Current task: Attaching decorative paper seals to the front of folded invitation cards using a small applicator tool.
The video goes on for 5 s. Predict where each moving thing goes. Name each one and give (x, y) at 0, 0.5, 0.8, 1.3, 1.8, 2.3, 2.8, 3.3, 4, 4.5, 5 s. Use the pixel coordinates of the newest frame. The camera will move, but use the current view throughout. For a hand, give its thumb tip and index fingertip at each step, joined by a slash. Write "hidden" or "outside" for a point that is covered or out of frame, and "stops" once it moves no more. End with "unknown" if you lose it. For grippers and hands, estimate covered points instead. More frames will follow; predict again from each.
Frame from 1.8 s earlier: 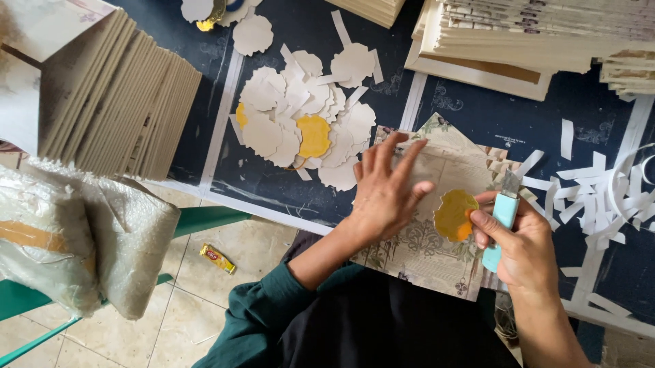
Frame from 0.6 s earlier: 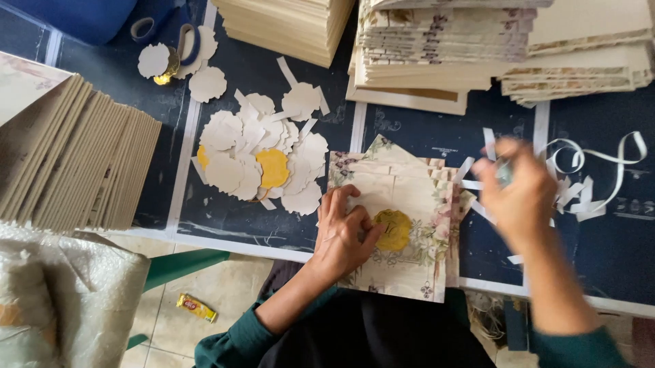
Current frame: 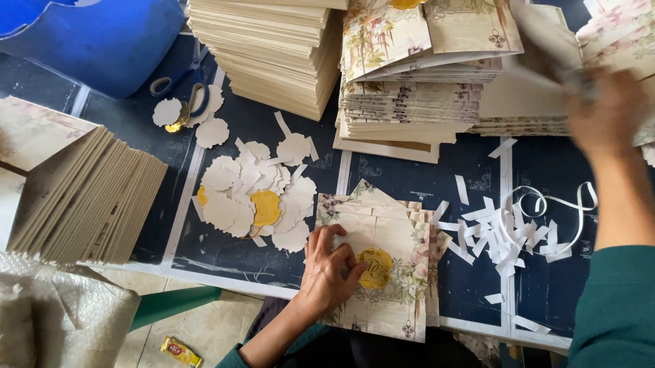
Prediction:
light blue craft knife: (578, 82) (551, 183) (528, 269) (532, 226) (482, 164) (511, 178) (492, 218) (466, 242) (421, 284) (419, 259) (413, 258)
stack of floral invitation cards: (619, 41) outside (527, 167) (429, 153) (385, 151) stops
gold paper seal: hidden hidden hidden hidden hidden (213, 169) (302, 171) (354, 237) (369, 249) (381, 253) (373, 258)
floral folded invitation card: hidden hidden hidden hidden (418, 136) (432, 124) (463, 149) (372, 274) (368, 269) stops
left hand: (365, 265)/(347, 267) (386, 269)/(367, 233) (474, 280)/(464, 233) (434, 130)/(461, 108) (198, 136)/(184, 120) (229, 179)/(205, 163) (314, 177)/(305, 153) (356, 253)/(353, 237) (372, 263)/(365, 268) (338, 258)/(344, 257) (351, 258)/(351, 260)
right hand: (583, 86)/(600, 68) outside (554, 233)/(559, 199) (494, 206)/(509, 190) (449, 158)/(463, 165) (493, 155)/(488, 162) (505, 168)/(511, 167) (411, 279)/(405, 246) (393, 283)/(424, 249) (395, 256)/(401, 245) (385, 258)/(392, 248)

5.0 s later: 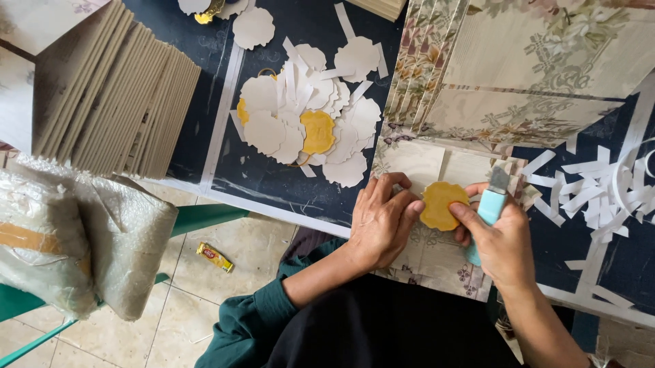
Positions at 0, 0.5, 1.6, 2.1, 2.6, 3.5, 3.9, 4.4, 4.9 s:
light blue craft knife: (489, 210) (468, 203) hidden hidden (569, 263) (537, 247) (518, 237) (474, 218) (462, 215)
gold paper seal: (356, 58) (356, 58) (356, 58) (356, 58) (365, 55) (478, 200) (482, 199) (431, 219) (426, 215)
floral folded invitation card: (532, 70) (532, 70) hidden hidden (477, 215) (432, 226) stops
left hand: (422, 204)/(416, 205) (423, 207)/(405, 213) (373, 129)/(358, 134) (458, 80)/(475, 17) (364, 76)/(340, 43) (465, 216)/(466, 224) (463, 214)/(460, 227) (415, 213)/(406, 215) (412, 214)/(397, 220)
right hand: (454, 206)/(463, 195) (441, 208)/(465, 196) unknown

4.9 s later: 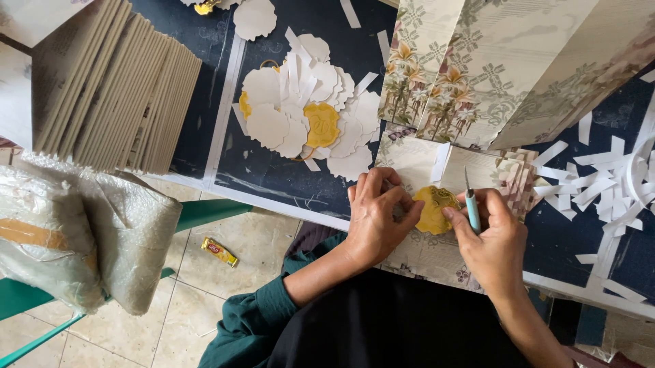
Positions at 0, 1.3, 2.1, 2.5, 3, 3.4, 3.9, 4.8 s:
light blue craft knife: (472, 208) (525, 233) (531, 226) (521, 226) (487, 211) (484, 208) (632, 106) (541, 237)
gold paper seal: (434, 209) (444, 225) (494, 211) (486, 206) (445, 215) (440, 219) (440, 220) hidden
floral folded invitation card: (532, 72) (532, 72) (532, 72) (532, 72) (532, 72) (532, 72) (546, 66) (450, 216)
left hand: (420, 207)/(405, 213) (427, 180)/(430, 149) (446, 175)/(438, 149) (424, 188)/(423, 180) (431, 215)/(417, 222) (425, 222)/(409, 229) (423, 218)/(403, 228) (262, 132)/(245, 132)
right hand: (447, 207)/(462, 198) (486, 228)/(520, 210) (507, 214)/(508, 202) (493, 209)/(495, 199) (453, 213)/(469, 208) (446, 214)/(471, 205) (535, 110)/(618, 108) (510, 238)/(539, 205)

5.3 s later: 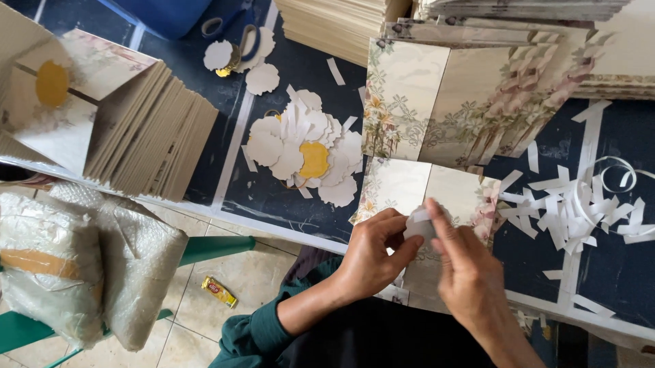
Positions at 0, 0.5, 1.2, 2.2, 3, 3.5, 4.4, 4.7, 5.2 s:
light blue craft knife: (479, 255) (452, 260) (472, 225) (519, 133) (551, 265) (515, 251) hidden hidden (450, 255)
gold paper seal: (426, 227) (437, 213) (428, 224) (420, 227) hidden hidden hidden hidden hidden
gold paper seal: hidden hidden hidden hidden (267, 137) (255, 140) (431, 215) (437, 219) (441, 220)
floral folded invitation card: (445, 104) (445, 104) (445, 104) (470, 98) (467, 219) (422, 238) (412, 240) stops
left hand: (417, 239)/(414, 240) (439, 242)/(431, 205) (413, 222)/(404, 227) (413, 224)/(390, 229) (289, 155)/(266, 143) (245, 157)/(236, 154) (423, 225)/(420, 242) (429, 228)/(428, 249) (431, 228)/(424, 223)
right hand: (441, 245)/(440, 208) (437, 243)/(452, 225) (436, 221)/(446, 217) (474, 126)/(520, 118) (513, 250)/(524, 249) (491, 246)/(516, 225) (433, 251)/(451, 194) (450, 240)/(452, 200) (434, 242)/(455, 220)

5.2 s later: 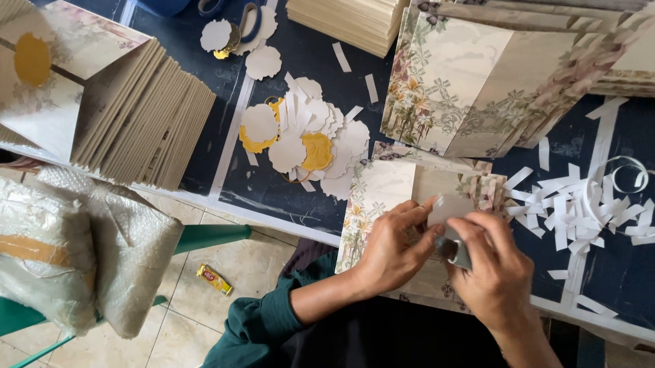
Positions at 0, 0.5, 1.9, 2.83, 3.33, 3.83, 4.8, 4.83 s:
light blue craft knife: (457, 252) (461, 221) (434, 223) (442, 221) (555, 130) (565, 232) (438, 221) (438, 218)
gold paper seal: (449, 216) (415, 223) (390, 218) (409, 226) (408, 226) (408, 226) hidden hidden
gold paper seal: (259, 123) (259, 123) (259, 123) (259, 123) (259, 123) (261, 123) (293, 119) (297, 123)
floral folded invitation card: (483, 87) (483, 87) (483, 87) (483, 87) (489, 87) (501, 109) (418, 238) (418, 238)
left hand: (440, 225)/(432, 219) (398, 217)/(390, 225) (370, 205)/(370, 227) (400, 221)/(383, 232) (361, 195)/(342, 205) (269, 132)/(239, 103) (286, 128)/(282, 120) (288, 129)/(284, 121)
right hand: (441, 239)/(464, 217) (433, 215)/(432, 222) (408, 244)/(434, 222) (422, 220)/(437, 227) (492, 126)/(569, 124) (573, 176)/(573, 215) (435, 232)/(435, 195) (434, 230)/(432, 192)

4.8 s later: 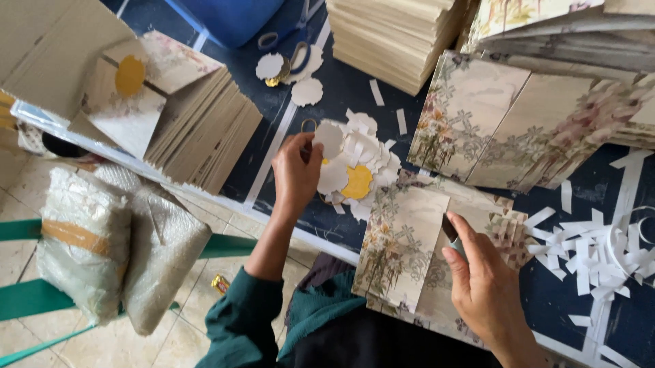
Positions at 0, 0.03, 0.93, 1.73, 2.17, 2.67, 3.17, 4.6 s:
light blue craft knife: (454, 241) (454, 239) (466, 248) (589, 266) (557, 266) (516, 266) (516, 255) (490, 225)
gold paper seal: (327, 140) (331, 144) (456, 233) (450, 233) (455, 236) (476, 231) (476, 235) (456, 235)
left hand: (321, 147)/(318, 140) (323, 148)/(320, 141) (451, 247)/(431, 253) (442, 243)/(457, 227) (447, 248)/(463, 217) (466, 260)/(459, 192) (383, 202)/(381, 191) (306, 162)/(284, 140)
right hand: (451, 251)/(452, 217) (450, 249)/(450, 214) (464, 266)/(468, 221) (556, 249)/(600, 228) (529, 244)/(542, 208) (486, 243)/(492, 237) (486, 238)/(503, 254) (461, 240)/(469, 225)

